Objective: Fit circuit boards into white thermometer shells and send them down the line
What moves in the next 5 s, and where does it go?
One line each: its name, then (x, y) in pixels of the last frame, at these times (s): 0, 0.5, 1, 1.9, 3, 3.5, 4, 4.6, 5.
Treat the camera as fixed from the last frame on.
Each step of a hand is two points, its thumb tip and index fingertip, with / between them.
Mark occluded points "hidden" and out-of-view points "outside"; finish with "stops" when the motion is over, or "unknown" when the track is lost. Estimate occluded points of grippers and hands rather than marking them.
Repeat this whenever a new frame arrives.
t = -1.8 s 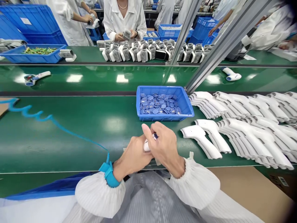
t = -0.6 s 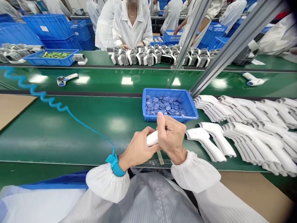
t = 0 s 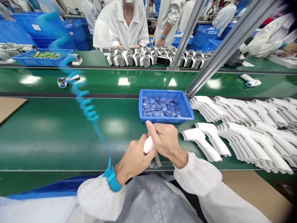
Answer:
white and blue thermometer: (149, 144) (136, 131) (139, 123) (154, 136) (136, 131) (126, 100) (117, 74) stops
thermometer body with circuit board: (67, 81) (67, 81) (67, 81) (67, 81) (67, 81) (67, 81) (123, 121) (158, 145) (154, 135)
small blue oval cap: hidden hidden (153, 110) hidden (149, 142) hidden hidden hidden hidden
clear protective film: hidden hidden hidden hidden hidden hidden hidden (158, 143) (167, 126)
left hand: (155, 146)/(150, 145) (131, 138)/(130, 136) (142, 128)/(140, 126) (144, 130)/(140, 140) (123, 121)/(117, 128) (106, 75)/(102, 76) unknown
right hand: (149, 119)/(151, 136) (152, 109)/(150, 109) (154, 109)/(149, 107) (157, 143)/(155, 141) (153, 144)/(151, 135) (170, 148)/(167, 141) (166, 134)/(159, 130) (167, 143)/(163, 141) (172, 129)/(172, 136)

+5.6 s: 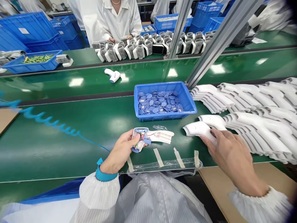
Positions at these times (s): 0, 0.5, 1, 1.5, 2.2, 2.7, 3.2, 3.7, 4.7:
thermometer body with circuit board: (149, 138) (155, 141) (154, 139) (155, 148) (156, 153) (133, 143) (137, 135) (149, 138) (152, 151)
white thermometer half shell: (203, 131) (208, 129) (156, 145) (151, 151) (154, 156) (132, 145) (139, 137) (149, 140) (152, 152)
small blue oval cap: hidden hidden hidden hidden hidden hidden (168, 102) (157, 133) hidden
left hand: (143, 132)/(146, 133) (152, 139)/(153, 138) (158, 146)/(156, 137) (162, 154)/(159, 146) (165, 159)/(161, 153) (135, 148)/(130, 145) (138, 141)/(135, 136) (153, 141)/(149, 139) (143, 137)/(141, 145)
right hand: (203, 136)/(210, 132) (207, 141)/(212, 130) (157, 148)/(159, 134) (156, 145)/(156, 142) (159, 128)/(166, 146) (164, 105)/(160, 106) (166, 101)/(164, 101) (159, 132)/(148, 128) (158, 151)/(156, 153)

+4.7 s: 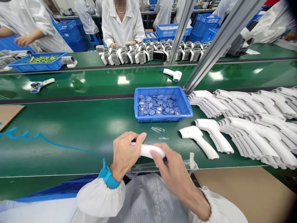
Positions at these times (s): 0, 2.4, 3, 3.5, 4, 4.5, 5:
thermometer body with circuit board: (148, 150) (131, 72) stops
thermometer body with circuit board: (41, 85) (41, 85) (59, 86) (82, 88) (148, 131) (155, 154) (156, 148)
white thermometer half shell: (148, 151) (131, 72) stops
left hand: (142, 138)/(139, 145) (83, 86)/(81, 89) unknown

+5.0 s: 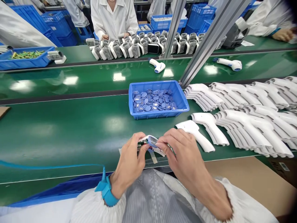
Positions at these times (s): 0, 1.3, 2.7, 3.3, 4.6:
thermometer body with circuit board: (151, 144) (140, 137) (151, 145) (130, 147) (129, 131)
white thermometer half shell: (195, 131) (166, 138) (149, 149) (132, 147) (131, 131)
left hand: (146, 142)/(147, 140) (142, 132)/(145, 132) (140, 152)/(139, 137) (141, 148)/(141, 148) (119, 137)/(125, 132)
right hand: (160, 139)/(159, 146) (172, 143)/(174, 131) (151, 160)/(149, 155) (126, 124)/(136, 139) (137, 104)/(137, 100)

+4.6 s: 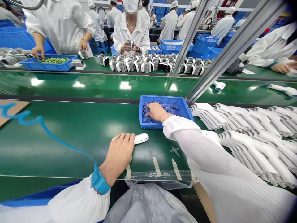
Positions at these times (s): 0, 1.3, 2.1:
thermometer body with circuit board: (138, 139) (146, 137) (147, 153)
white thermometer half shell: (139, 140) (147, 139) (147, 152)
left hand: (127, 144)/(133, 140) (150, 139)/(149, 134) (143, 144)/(141, 148)
right hand: (145, 114)/(146, 111) (154, 134)/(145, 129) (157, 150)/(154, 158)

